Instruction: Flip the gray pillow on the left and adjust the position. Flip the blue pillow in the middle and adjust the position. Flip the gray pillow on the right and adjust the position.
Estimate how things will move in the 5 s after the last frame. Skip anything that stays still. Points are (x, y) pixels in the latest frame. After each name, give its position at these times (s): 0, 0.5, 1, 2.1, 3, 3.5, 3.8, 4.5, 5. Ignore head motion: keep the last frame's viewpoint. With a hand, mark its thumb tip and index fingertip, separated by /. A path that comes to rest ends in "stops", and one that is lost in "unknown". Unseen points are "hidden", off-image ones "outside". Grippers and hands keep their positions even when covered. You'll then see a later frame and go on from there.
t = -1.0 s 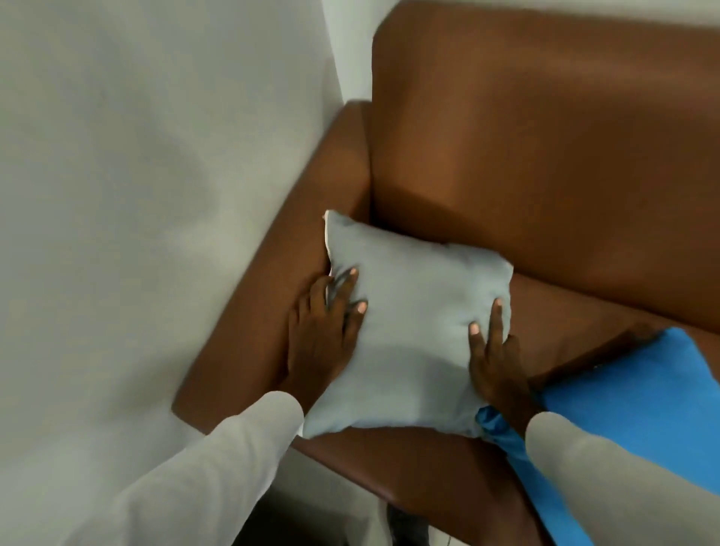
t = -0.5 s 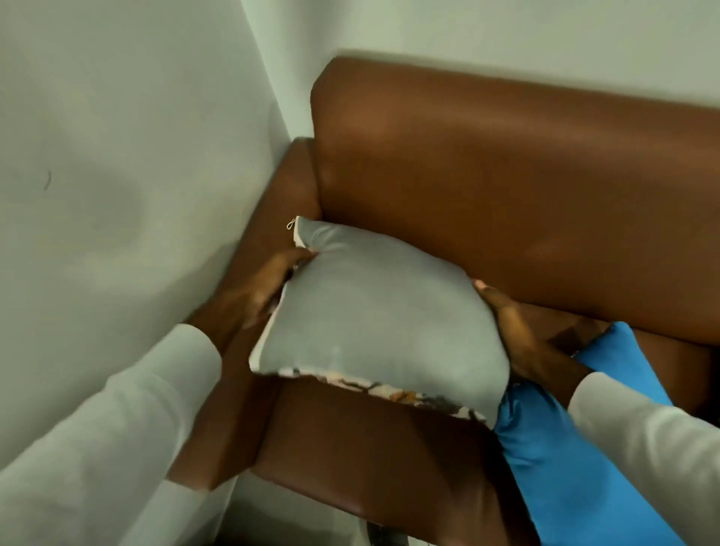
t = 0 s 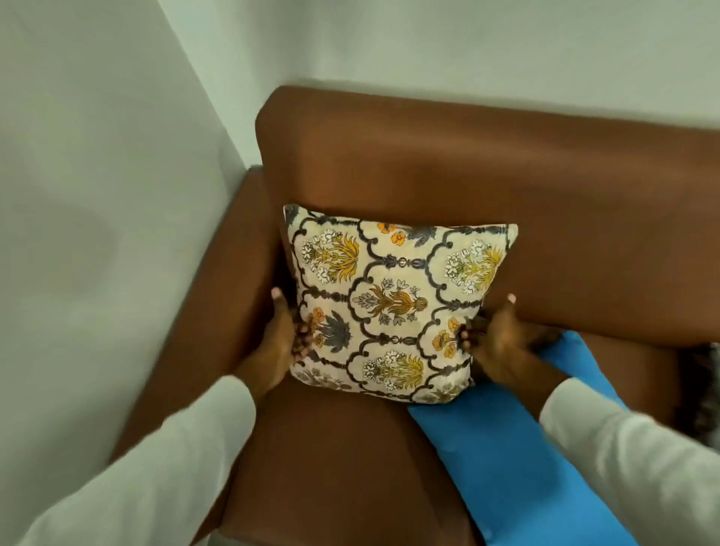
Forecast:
cream floral pillow with gray back: (391, 304) (392, 300) (507, 381) stops
blue pillow with fan pattern: (529, 456) (529, 456) (604, 498) (652, 460) (651, 340) (634, 342) stops
cream floral pillow with gray back: (709, 394) (709, 394) (709, 394) (709, 394) (709, 394) outside outside outside outside
left hand: (279, 286)/(316, 316) (353, 264)/(318, 225) (548, 410)/(538, 375) (498, 363)/(500, 390) (596, 300)/(581, 256) outside outside outside outside
right hand: (505, 296)/(465, 313) (438, 288)/(463, 256) (604, 456)/(601, 441) outside (695, 326)/outside outside outside outside outside

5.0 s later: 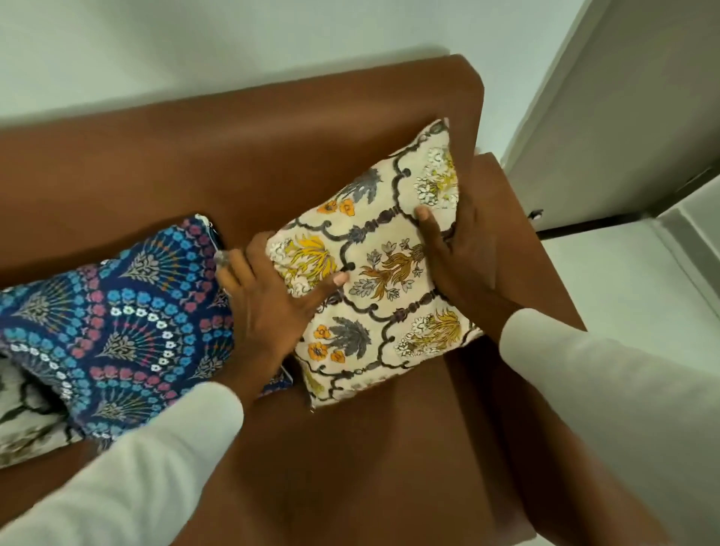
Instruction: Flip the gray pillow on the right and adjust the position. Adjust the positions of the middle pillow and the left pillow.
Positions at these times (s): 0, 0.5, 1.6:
blue pillow with fan pattern: (122, 332) (122, 332) (70, 331)
cream floral pillow with gray back: (377, 270) (345, 289) (253, 315)
left hand: (342, 276)/(267, 239) (296, 313)/(250, 287) outside
right hand: (424, 204)/(448, 180) (378, 200)/(400, 181) (178, 322)/(209, 335)

